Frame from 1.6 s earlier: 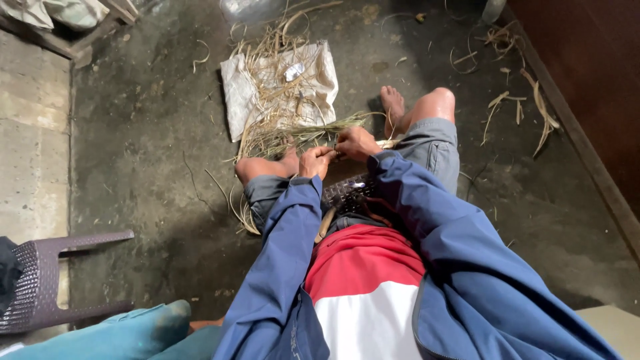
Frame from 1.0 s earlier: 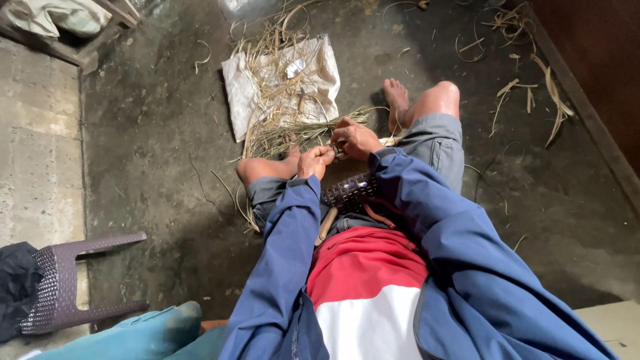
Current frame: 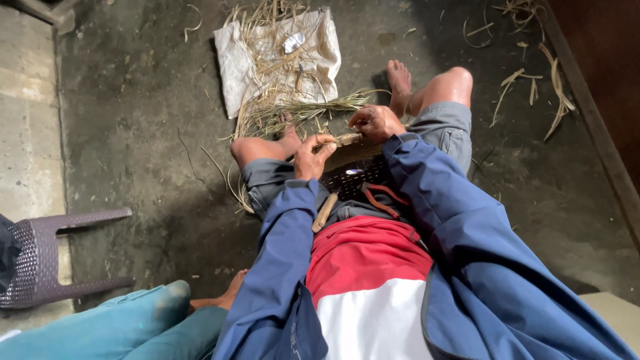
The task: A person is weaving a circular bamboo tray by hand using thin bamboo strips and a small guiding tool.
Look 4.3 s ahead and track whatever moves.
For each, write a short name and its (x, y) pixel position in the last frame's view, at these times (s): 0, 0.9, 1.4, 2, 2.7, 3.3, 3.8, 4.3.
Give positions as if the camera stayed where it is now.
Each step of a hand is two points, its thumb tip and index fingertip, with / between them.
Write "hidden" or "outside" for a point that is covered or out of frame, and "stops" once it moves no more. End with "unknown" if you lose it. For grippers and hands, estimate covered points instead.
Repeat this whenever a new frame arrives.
round woven bamboo tray: (346, 150) (350, 150) (352, 147) (359, 145) (355, 144) (345, 141) (338, 143) (344, 142)
thin bamboo binding strip: (342, 132) (347, 132) (355, 125) (377, 116) (373, 115) (380, 94) hidden hidden
left hand: (335, 146)/(331, 140) (341, 150)/(341, 136) (338, 148)/(338, 137) (330, 149)/(329, 139) (323, 150)/(324, 136) (318, 147)/(310, 134) (286, 145)/(283, 139) (300, 127)/(318, 136)
right hand: (354, 127)/(351, 124) (354, 129)/(352, 125) (366, 125)/(360, 122) (407, 100)/(399, 97) (396, 106)/(393, 106) (379, 130)/(368, 108) (385, 121)/(378, 107) (377, 128)/(370, 113)

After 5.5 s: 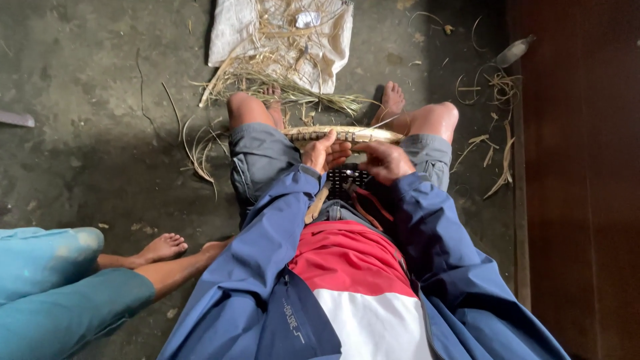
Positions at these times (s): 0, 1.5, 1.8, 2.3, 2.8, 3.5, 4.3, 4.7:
round woven bamboo tray: (340, 137) (324, 133) stops
small metal guiding tool: (358, 152) (360, 133) (359, 132) (358, 133) (360, 133) (354, 136) stops
right hand: (357, 166)/(354, 148) (371, 128)/(369, 133) (368, 128)/(369, 133) (368, 122)/(369, 132) (366, 124)/(367, 127) (372, 116)/(372, 84) (363, 129)/(370, 104) (361, 134)/(361, 132)

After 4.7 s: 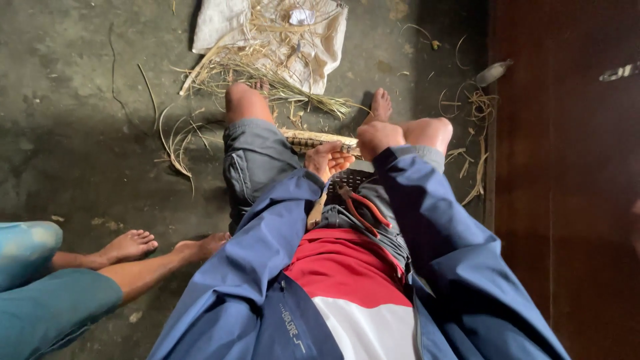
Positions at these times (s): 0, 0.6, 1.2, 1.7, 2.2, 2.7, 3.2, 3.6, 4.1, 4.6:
round woven bamboo tray: (322, 141) (332, 137) (330, 138) (321, 136) (320, 132) (329, 136) (328, 136) (332, 136) stops
small metal guiding tool: (354, 146) (370, 135) (355, 142) (350, 142) (354, 133) (364, 140) (362, 141) (368, 134) (364, 136) (360, 137)
left hand: (344, 142)/(345, 148) (350, 148)/(348, 135) (351, 149)/(348, 140) (351, 149)/(347, 140) (354, 145)/(352, 137) (357, 148)/(353, 140) (355, 147)/(350, 143) (355, 148)/(355, 137) stops
right hand: (363, 143)/(362, 142) (365, 130)/(366, 130) (381, 124)/(367, 127) (379, 114)/(369, 117) (362, 108)/(351, 115) (398, 117)/(389, 113) (380, 118)/(373, 120) (399, 108)/(388, 106) (389, 117)/(378, 114) (370, 121)/(360, 120)

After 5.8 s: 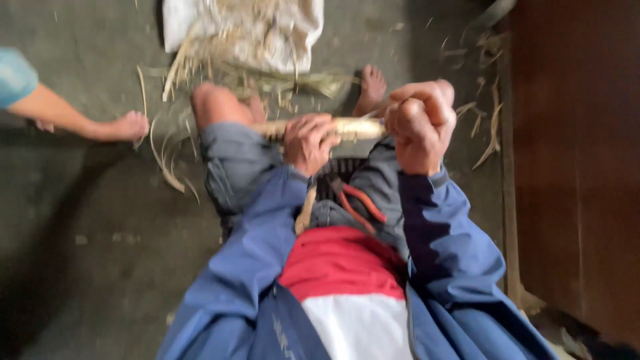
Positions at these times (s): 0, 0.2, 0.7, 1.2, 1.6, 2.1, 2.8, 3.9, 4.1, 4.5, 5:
thin bamboo binding strip: hidden (356, 124) (356, 124) (356, 124) (356, 124) (356, 124) (365, 130) (362, 126) (353, 128) (351, 130) (346, 134)
small metal guiding tool: (378, 114) (402, 138) (369, 169) (362, 175) (358, 184) (371, 180) stops
left hand: (339, 137)/(335, 127) (342, 140)/(337, 124) (341, 142)/(338, 125) (341, 143)/(336, 125) (339, 142)/(336, 125) (338, 145)/(335, 128) (355, 135)/(359, 123) (341, 148)/(342, 145) stops
right hand: (403, 102)/(391, 91) (393, 143)/(383, 123) (367, 169)/(367, 163) (362, 181)/(362, 174) (354, 185)/(357, 179) (381, 135)/(380, 129) (380, 119)/(380, 126) (386, 106)/(388, 98) (363, 122)/(365, 116) (355, 125)/(352, 119) (353, 124)/(351, 125)

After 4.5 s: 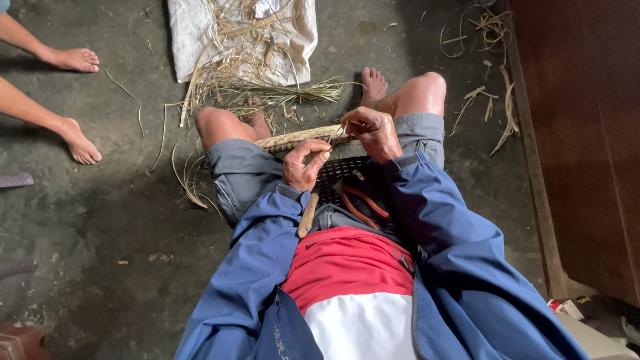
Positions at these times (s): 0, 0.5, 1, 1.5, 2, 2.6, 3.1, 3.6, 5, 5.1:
round woven bamboo tray: (316, 138) (314, 138) (314, 139) (314, 140) (316, 137) (314, 138) (324, 131) stops
thin bamboo binding strip: (340, 132) (336, 137) (334, 139) (334, 136) (333, 136) (332, 135) (323, 109) (330, 117) (331, 134) (331, 134)
left hand: (328, 151)/(329, 148) (328, 150)/(329, 148) (327, 149)/(328, 148) (327, 150)/(328, 147) (325, 146)/(326, 144) (325, 146)/(326, 142) (310, 124)/(310, 121) (328, 130)/(326, 125) stops
right hand: (344, 126)/(339, 121) (341, 126)/(339, 127) (339, 132)/(343, 131) (336, 136)/(344, 134) (338, 135)/(343, 131) (343, 134)/(348, 134) (337, 147)/(334, 144) (332, 136)/(337, 134) (336, 147)/(329, 148) (338, 150)/(330, 151)

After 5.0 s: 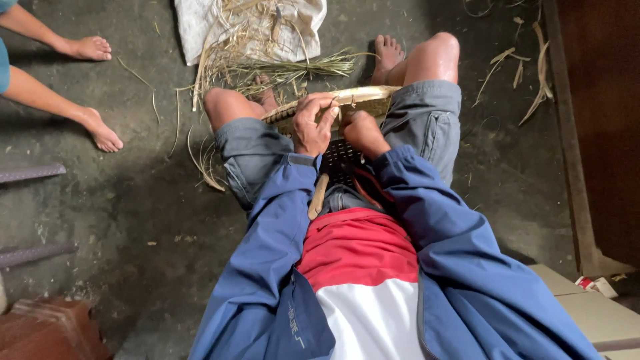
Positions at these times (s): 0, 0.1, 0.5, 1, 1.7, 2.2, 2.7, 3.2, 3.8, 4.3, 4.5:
round woven bamboo tray: (330, 108) (329, 108) (329, 110) (332, 107) (322, 113) stops
thin bamboo binding strip: (340, 112) (339, 111) (343, 117) (346, 122) (344, 122) (336, 110) (334, 98) (333, 97) (332, 99) (338, 99) (338, 99)
left hand: (335, 106)/(335, 105) (334, 106)/(335, 106) (336, 104)/(334, 103) (335, 105)/(334, 102) (337, 111)/(332, 108) (331, 110)/(330, 110) (332, 111)/(329, 111) (333, 112)/(330, 111) (333, 112)/(331, 110) (333, 117)/(324, 98) (325, 118)/(329, 99)
right hand: (345, 126)/(338, 126) (347, 128)/(339, 129) (355, 141)/(351, 132) (352, 145)/(348, 118) (336, 78)/(341, 59) (336, 71)/(333, 72) (335, 91)/(331, 88) (335, 91)/(332, 91) (338, 91)/(331, 92) (344, 95)/(337, 93) (349, 94)/(338, 94)

